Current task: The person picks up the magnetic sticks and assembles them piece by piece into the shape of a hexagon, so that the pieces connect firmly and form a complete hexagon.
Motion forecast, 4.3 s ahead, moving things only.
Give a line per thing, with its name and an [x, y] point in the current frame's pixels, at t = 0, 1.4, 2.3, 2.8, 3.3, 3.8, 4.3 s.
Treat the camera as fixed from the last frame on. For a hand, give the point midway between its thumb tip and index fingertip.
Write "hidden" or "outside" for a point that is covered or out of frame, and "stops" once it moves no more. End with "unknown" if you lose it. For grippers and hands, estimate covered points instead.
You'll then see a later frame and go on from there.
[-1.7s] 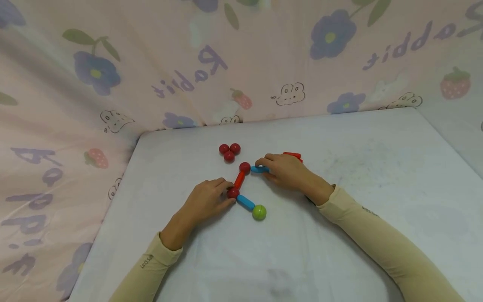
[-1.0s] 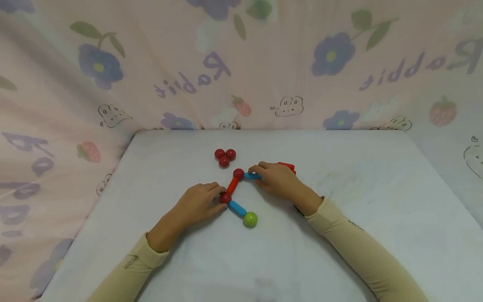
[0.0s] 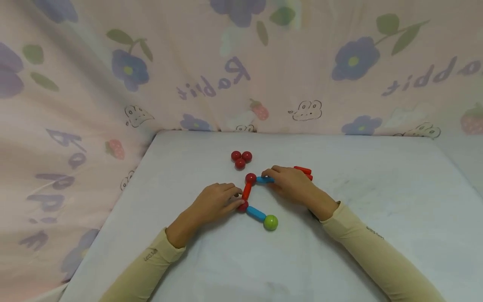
magnetic stick-and-ball chain: [247, 192] [243, 204] [244, 208] stops
blue magnetic stick: [265, 180] [259, 188] [256, 188] stops
right hand: [268, 183] [263, 192] [265, 189] [262, 176] [256, 164] [251, 157] [252, 158]

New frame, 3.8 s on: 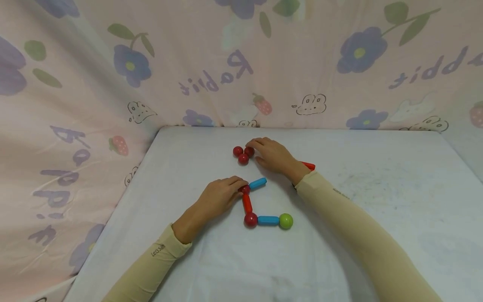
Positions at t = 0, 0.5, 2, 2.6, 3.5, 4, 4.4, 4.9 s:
red magnetic ball: [249, 152] [251, 152] [254, 153] [255, 156] [260, 160] [262, 162] [265, 165] [266, 169]
right hand: [254, 153] [255, 154] [256, 154] [257, 157] [262, 161] [264, 164] [266, 167] [267, 172]

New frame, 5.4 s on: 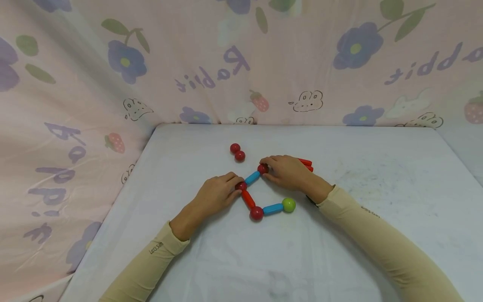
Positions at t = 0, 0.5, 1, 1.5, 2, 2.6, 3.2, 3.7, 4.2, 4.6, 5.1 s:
yellow-green magnetic stick: hidden hidden [298, 171] [300, 173] [299, 175] [295, 175] [288, 173] [283, 173] [281, 172] [275, 173] [273, 172]
right hand: [264, 171] [267, 170] [288, 168] [303, 175] [303, 178] [298, 179] [292, 175] [285, 175] [282, 175] [277, 175] [276, 175]

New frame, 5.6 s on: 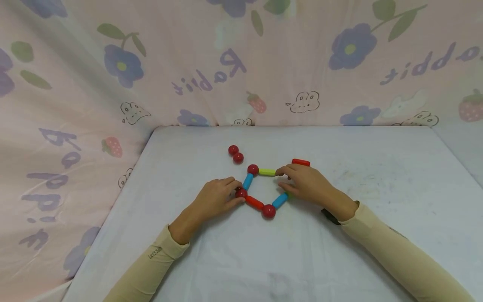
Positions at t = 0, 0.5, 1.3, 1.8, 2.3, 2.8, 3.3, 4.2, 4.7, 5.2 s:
magnetic stick-and-ball chain: [255, 203] [258, 205] [262, 207] [263, 208] stops
blue magnetic stick: [248, 181] [248, 184] [249, 187] [249, 189] stops
red magnetic stick: hidden hidden [302, 166] [302, 169] [302, 172] [301, 170] [300, 169] [295, 169] [286, 170] [291, 169]
left hand: [245, 196] [247, 201] [248, 177] stops
right hand: [280, 183] [284, 185] [305, 169] [306, 172] [306, 173] [306, 172] [305, 172] [300, 172] [290, 174] [294, 171]

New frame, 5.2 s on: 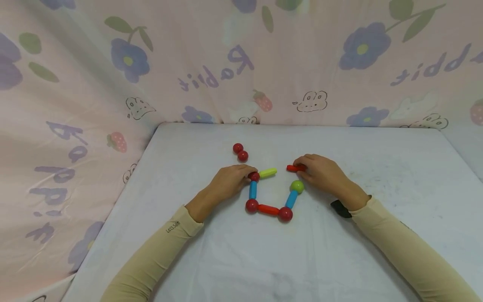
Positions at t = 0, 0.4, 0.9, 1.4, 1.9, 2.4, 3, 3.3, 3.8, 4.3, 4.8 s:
red magnetic ball: [243, 156] [243, 156] [243, 156] [243, 156] [245, 159] [247, 159] [249, 160] [251, 161] [257, 162] [261, 162] [267, 165]
right hand: [299, 171] [289, 167] [266, 159] [250, 156] [248, 160] [248, 160] [250, 162] [253, 163] [258, 165] [262, 165] [268, 167]

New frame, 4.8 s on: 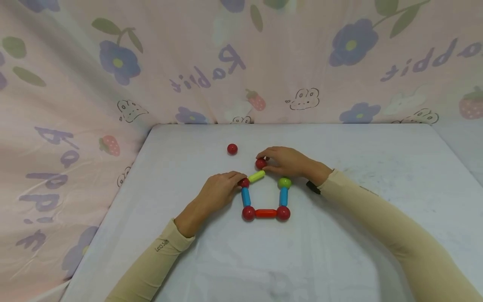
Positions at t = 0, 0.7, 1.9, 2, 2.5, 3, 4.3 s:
right hand: [262, 166] [267, 168] [269, 169] [269, 169] [270, 169] [288, 168] [291, 169]

